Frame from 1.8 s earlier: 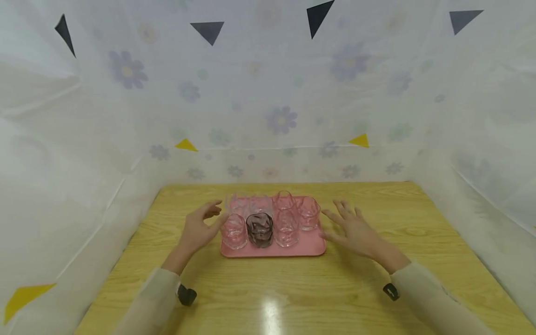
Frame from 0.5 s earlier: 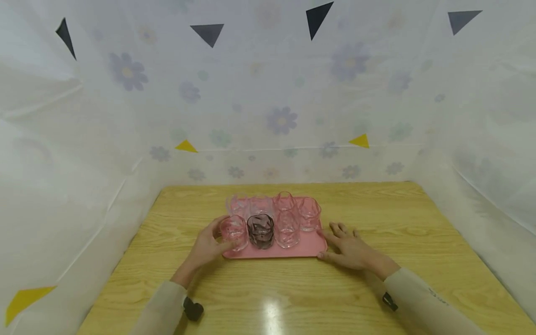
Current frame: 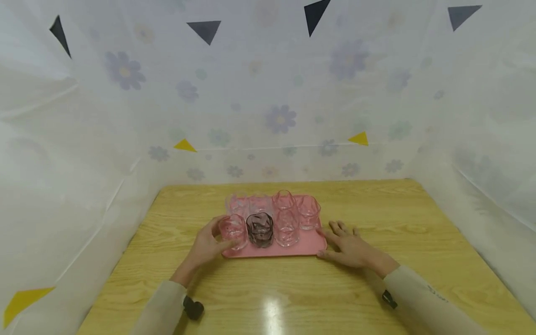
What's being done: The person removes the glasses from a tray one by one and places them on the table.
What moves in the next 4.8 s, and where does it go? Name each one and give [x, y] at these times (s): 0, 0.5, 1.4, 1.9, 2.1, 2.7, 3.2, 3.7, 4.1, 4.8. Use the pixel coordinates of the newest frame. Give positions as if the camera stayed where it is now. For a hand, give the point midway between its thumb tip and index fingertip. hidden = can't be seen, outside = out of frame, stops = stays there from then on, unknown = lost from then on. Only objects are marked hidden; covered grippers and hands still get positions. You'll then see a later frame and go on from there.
pink-tinted glass: [234, 232] [233, 232] [203, 215] [182, 208] [177, 206] [166, 207] [160, 209] stops
left hand: [236, 228] [236, 228] [206, 210] [185, 201] [181, 200] [166, 200] [159, 205] [159, 207] [159, 206] [154, 196]

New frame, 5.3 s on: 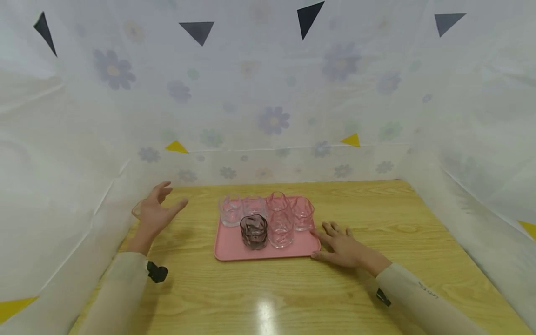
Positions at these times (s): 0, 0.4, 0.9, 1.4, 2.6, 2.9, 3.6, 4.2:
clear glass: [231, 211] [231, 211] [231, 211] [231, 211] [230, 211] [227, 208] [199, 207] [181, 210]
left hand: [180, 191] [212, 193] [228, 200] [232, 202] [234, 204] [230, 202] [202, 200] [184, 202]

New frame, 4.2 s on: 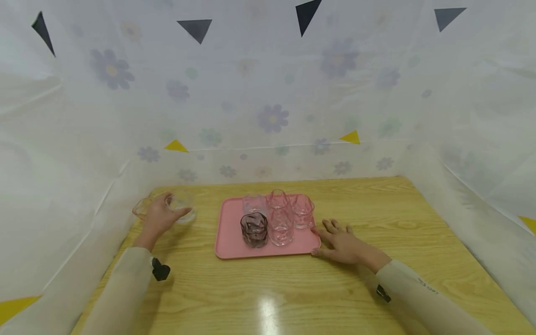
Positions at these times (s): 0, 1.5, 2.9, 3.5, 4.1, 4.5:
left hand: [184, 201] [180, 201] [247, 218] [256, 226] [257, 229] [253, 226]

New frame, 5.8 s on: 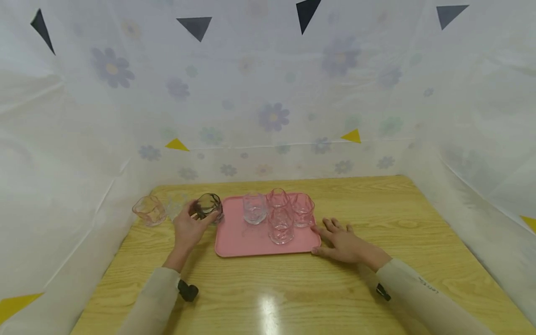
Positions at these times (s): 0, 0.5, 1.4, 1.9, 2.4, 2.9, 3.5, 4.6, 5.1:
clear glass: [255, 208] [255, 208] [255, 208] [255, 208] [255, 208] [255, 208] [255, 209] [254, 209] [240, 212]
left hand: [211, 205] [208, 204] [205, 203] [203, 202] [207, 195] [240, 197] [253, 202] [255, 204] [241, 206]

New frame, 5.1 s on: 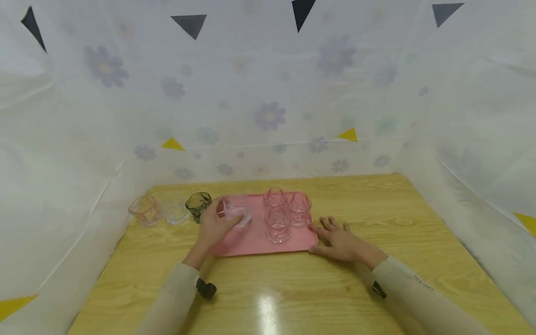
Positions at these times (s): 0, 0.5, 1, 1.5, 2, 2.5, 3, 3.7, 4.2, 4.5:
clear glass: [237, 211] [206, 220] [175, 227] [149, 232] [142, 232] stops
left hand: [238, 206] [207, 216] [174, 223] [147, 228] [137, 229] [136, 229] [134, 228] [178, 214] [237, 219] [256, 221]

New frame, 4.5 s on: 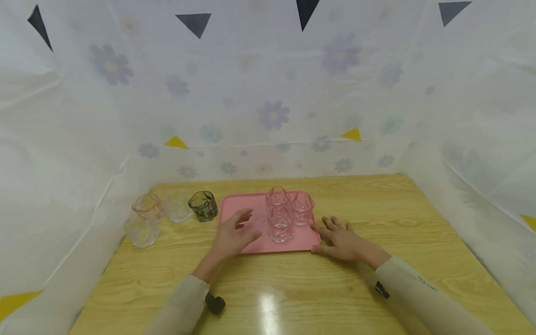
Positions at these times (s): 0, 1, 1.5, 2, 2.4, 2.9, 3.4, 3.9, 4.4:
pink-tinted glass: [281, 225] [280, 225] [280, 226] [282, 227] [278, 225] [265, 224] [247, 221] [229, 222] [211, 224]
left hand: [259, 220] [282, 219] [284, 221] [285, 222] [283, 221] [270, 218] [252, 217] [231, 217] [214, 219]

